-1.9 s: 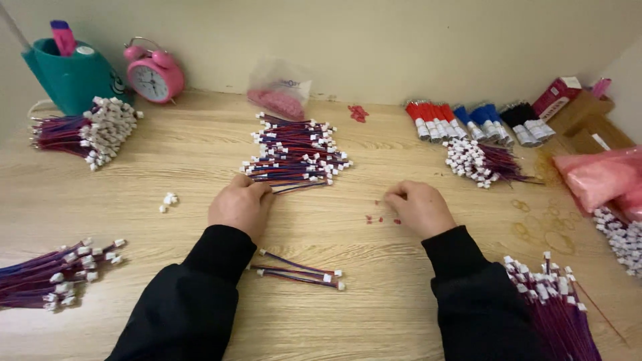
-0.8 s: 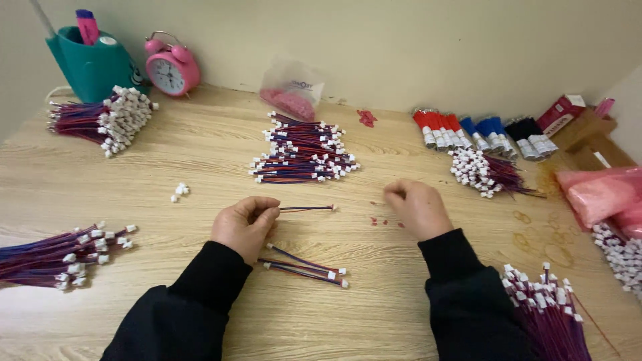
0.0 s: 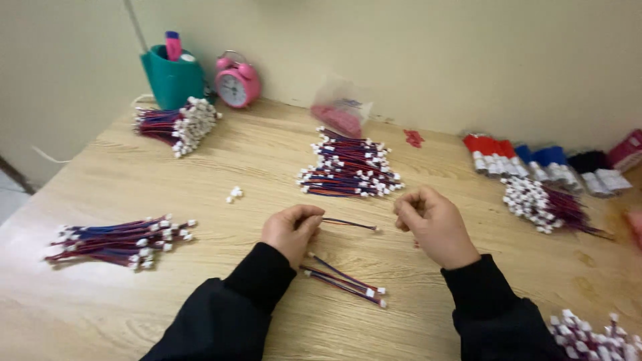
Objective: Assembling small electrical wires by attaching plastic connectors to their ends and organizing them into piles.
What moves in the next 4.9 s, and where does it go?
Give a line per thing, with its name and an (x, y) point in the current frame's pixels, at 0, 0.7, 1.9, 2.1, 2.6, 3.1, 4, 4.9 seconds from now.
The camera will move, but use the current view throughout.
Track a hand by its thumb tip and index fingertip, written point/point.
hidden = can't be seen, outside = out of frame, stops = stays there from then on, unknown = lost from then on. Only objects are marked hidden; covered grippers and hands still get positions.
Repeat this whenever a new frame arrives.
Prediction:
red and blue wire with white connectors: (347, 223) (330, 218) (328, 224) (330, 225) (341, 270) stops
red and blue wire with white connectors: hidden hidden hidden hidden (329, 194) (327, 194) (342, 221) (345, 228)
left hand: (319, 220)/(322, 213) (322, 219)/(320, 206) (325, 223)/(323, 204) (328, 226)/(328, 207) (312, 218)/(316, 214) (290, 215)/(292, 194) (315, 218)/(316, 214) (318, 221)/(318, 219)
right hand: (399, 208)/(398, 205) (335, 218)/(330, 212) (333, 229)/(329, 223) (329, 232)/(329, 228) (350, 203)/(355, 195) (336, 202)/(337, 196) (453, 228)/(453, 223) (436, 232)/(437, 231)

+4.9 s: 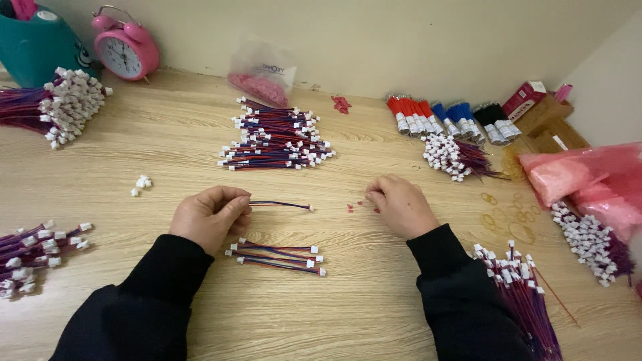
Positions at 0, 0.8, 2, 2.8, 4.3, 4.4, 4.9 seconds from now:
right hand: (368, 194)/(369, 193) (370, 191)/(363, 186) (354, 181)/(355, 175) (398, 172)/(391, 168) (362, 216)/(369, 217) (363, 214)/(369, 218) (303, 191)/(300, 177)

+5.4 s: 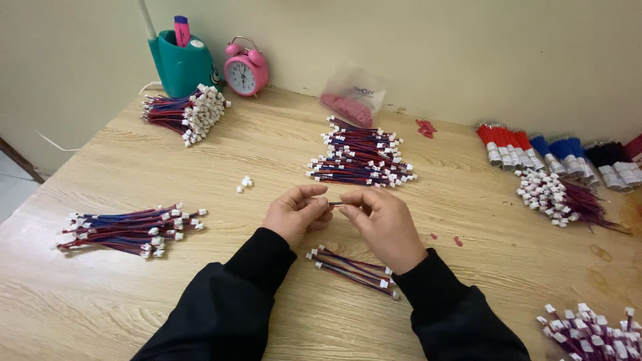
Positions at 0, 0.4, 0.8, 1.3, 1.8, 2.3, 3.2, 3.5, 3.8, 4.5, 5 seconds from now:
red and blue wire with white connectors: (337, 204) (335, 209) (335, 212) (338, 214) (359, 252) stops
red and blue wire with white connectors: hidden hidden hidden hidden hidden (349, 189) (355, 209) (354, 210) (354, 213) (354, 220) (354, 218)
red and blue wire with white connectors: hidden hidden hidden hidden hidden (344, 182) (355, 193) stops
left hand: (325, 203)/(325, 190) (333, 208)/(330, 193) (331, 208)/(330, 192) (334, 210)/(333, 191) (332, 213)/(329, 221) (312, 197)/(304, 180) (325, 205)/(327, 200) stops
right hand: (342, 207)/(338, 198) (336, 211)/(335, 207) (332, 213)/(331, 209) (340, 217)/(335, 209) (365, 187)/(365, 179) (368, 192)/(372, 189) (441, 235)/(443, 231) (434, 231)/(435, 227) (425, 228)/(428, 229) (408, 214)/(407, 209) (400, 214)/(401, 213)

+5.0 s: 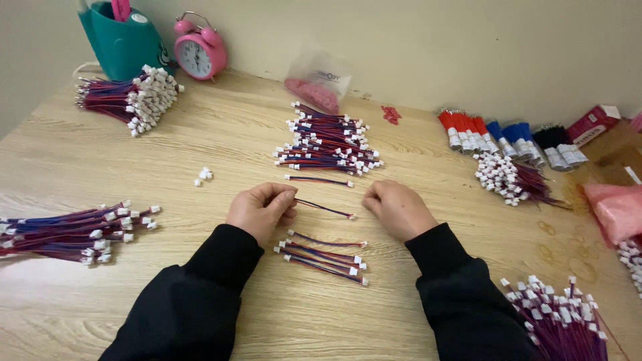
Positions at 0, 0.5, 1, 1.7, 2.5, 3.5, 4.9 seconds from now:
red and blue wire with white connectors: (322, 208) (322, 207) (321, 206) (321, 204) (323, 207) (321, 206) (316, 176)
right hand: (367, 201)/(368, 200) (398, 185)/(398, 181) (404, 201)/(401, 196) (384, 167)/(369, 155) (374, 196)/(368, 193) (340, 190)/(338, 187) (294, 204)/(294, 197)

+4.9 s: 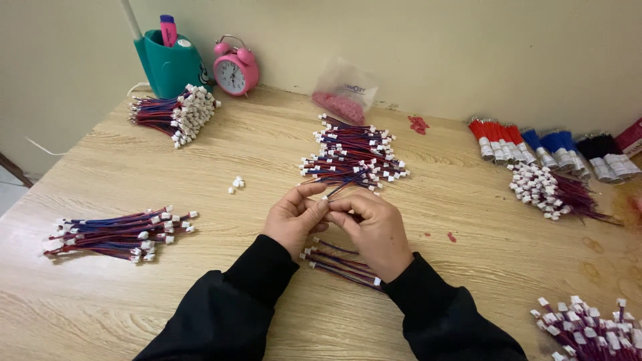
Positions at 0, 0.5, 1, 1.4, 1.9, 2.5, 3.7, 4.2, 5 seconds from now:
left hand: (326, 203)/(323, 189) (325, 201)/(323, 188) (323, 200)/(322, 187) (324, 200)/(322, 186) (321, 198)/(322, 185) (325, 200)/(324, 187) (321, 197)/(321, 184) (327, 201)/(322, 184) (330, 200)/(335, 205)
right hand: (321, 212)/(320, 206) (327, 210)/(324, 202) stops

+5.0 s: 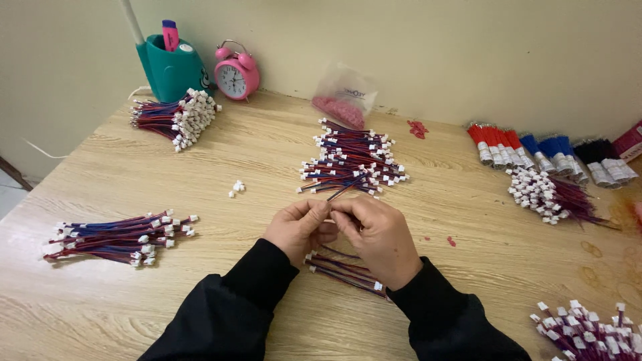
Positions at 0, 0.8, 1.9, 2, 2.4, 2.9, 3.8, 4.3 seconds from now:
red and blue wire with white connectors: (342, 191) (341, 191) (342, 191) (342, 191) (344, 236) (356, 274) stops
red and blue wire with white connectors: hidden hidden hidden hidden (349, 203) (354, 202) (360, 210) (357, 213)
left hand: (330, 204)/(335, 209) (324, 202)/(327, 213) (325, 200)/(327, 209) (324, 200)/(326, 210) (315, 195)/(317, 197) (320, 214)/(317, 208) (324, 214)/(330, 204) (325, 212)/(330, 204)
right hand: (330, 214)/(326, 209) (330, 211)/(322, 208) (337, 211)/(329, 202) (335, 211)/(326, 203) (344, 229)/(336, 234) (457, 220)/(456, 218) (424, 232)/(430, 233) (415, 216)/(419, 212)

